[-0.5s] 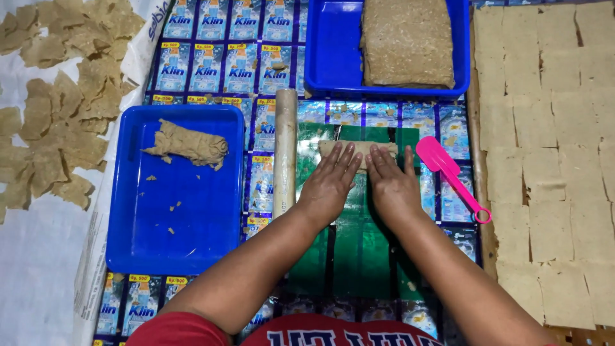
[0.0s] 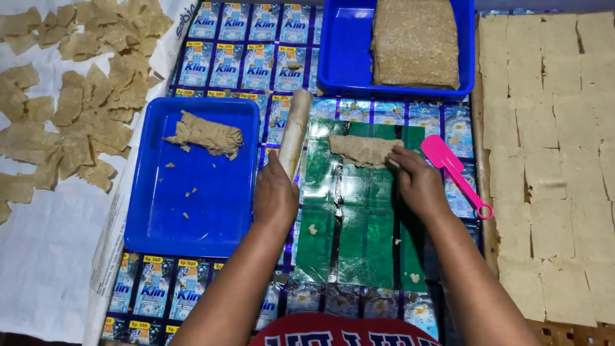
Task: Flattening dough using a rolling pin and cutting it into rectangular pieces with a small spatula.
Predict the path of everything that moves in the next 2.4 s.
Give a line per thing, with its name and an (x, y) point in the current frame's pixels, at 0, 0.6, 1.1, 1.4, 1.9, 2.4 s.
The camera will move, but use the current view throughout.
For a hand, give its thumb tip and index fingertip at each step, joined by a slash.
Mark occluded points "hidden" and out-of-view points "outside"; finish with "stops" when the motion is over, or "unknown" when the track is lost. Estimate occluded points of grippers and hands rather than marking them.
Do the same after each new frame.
pale cylindrical rolling pin: (291, 146) (371, 152) (368, 156) (367, 160) (366, 169) (368, 156)
left hand: (293, 185)/(268, 148) (347, 165)/(355, 137) (337, 126)/(332, 134) (337, 137)/(330, 110) (334, 149)/(328, 119) (349, 172)/(335, 145)
right hand: (403, 170)/(390, 155) (403, 129)/(409, 137) (403, 139)/(404, 139) (403, 151)/(409, 127) (398, 156)/(412, 131) (404, 143)/(414, 146)

